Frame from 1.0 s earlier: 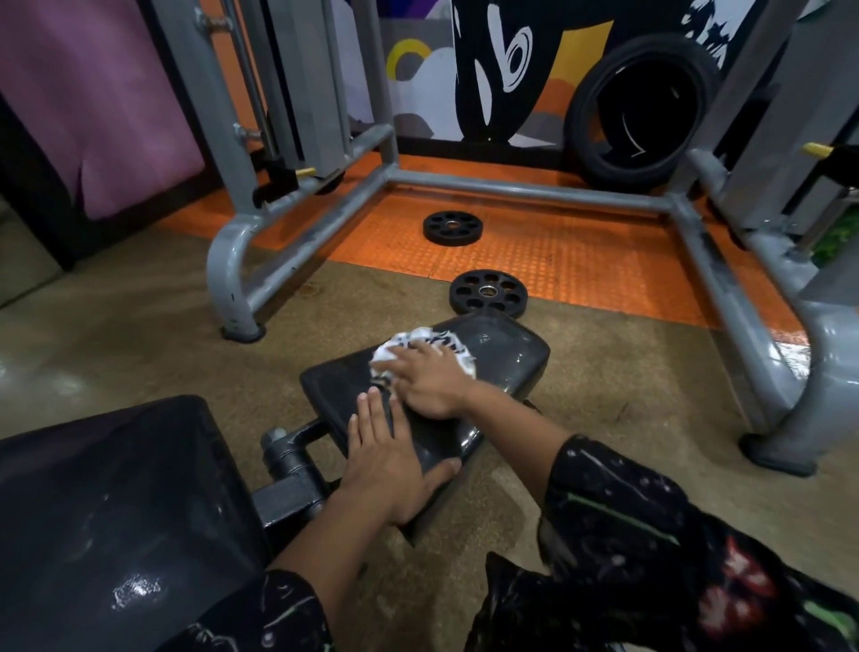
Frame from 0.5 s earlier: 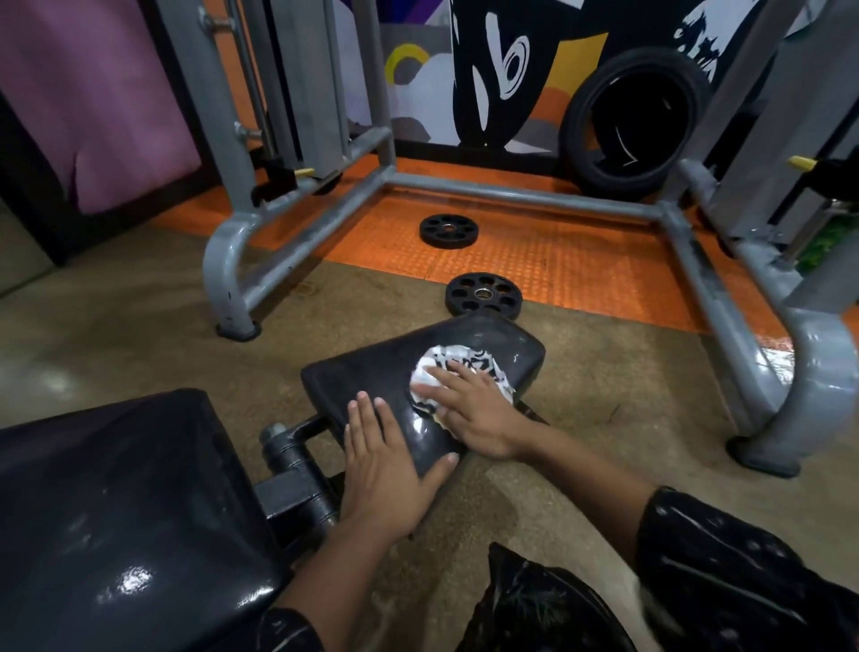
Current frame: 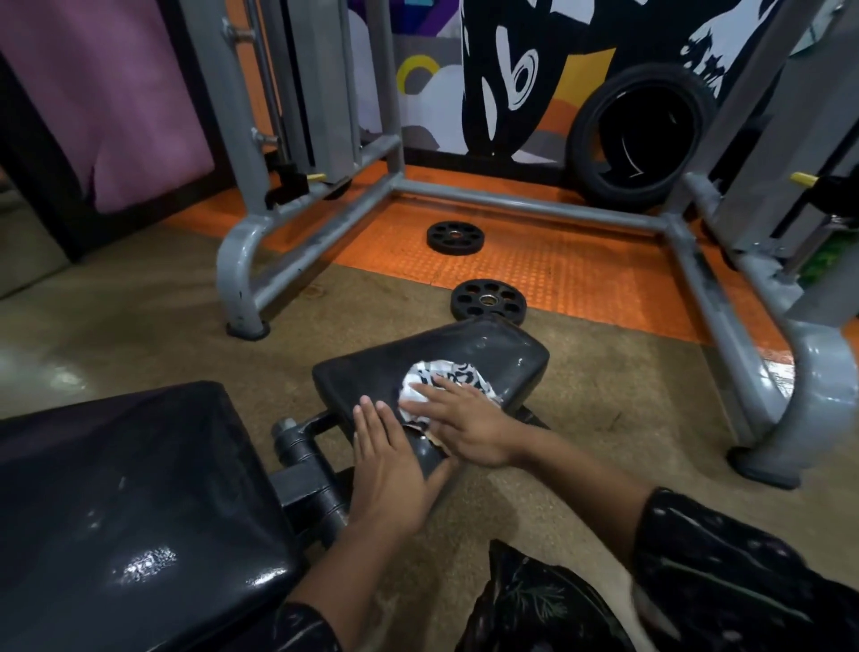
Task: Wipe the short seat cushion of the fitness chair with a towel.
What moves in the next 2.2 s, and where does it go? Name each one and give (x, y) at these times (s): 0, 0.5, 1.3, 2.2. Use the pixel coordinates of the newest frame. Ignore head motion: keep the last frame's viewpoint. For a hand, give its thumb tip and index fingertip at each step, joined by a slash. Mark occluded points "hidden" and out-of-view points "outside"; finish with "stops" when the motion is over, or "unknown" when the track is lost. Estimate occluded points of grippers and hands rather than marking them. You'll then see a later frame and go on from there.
white towel with black pattern: (448, 389) (435, 401) (373, 548) outside
left hand: (455, 447)/(372, 396) (443, 468)/(353, 411) outside outside
right hand: (428, 417)/(403, 396) (421, 433)/(393, 413) (396, 575)/(353, 563) outside

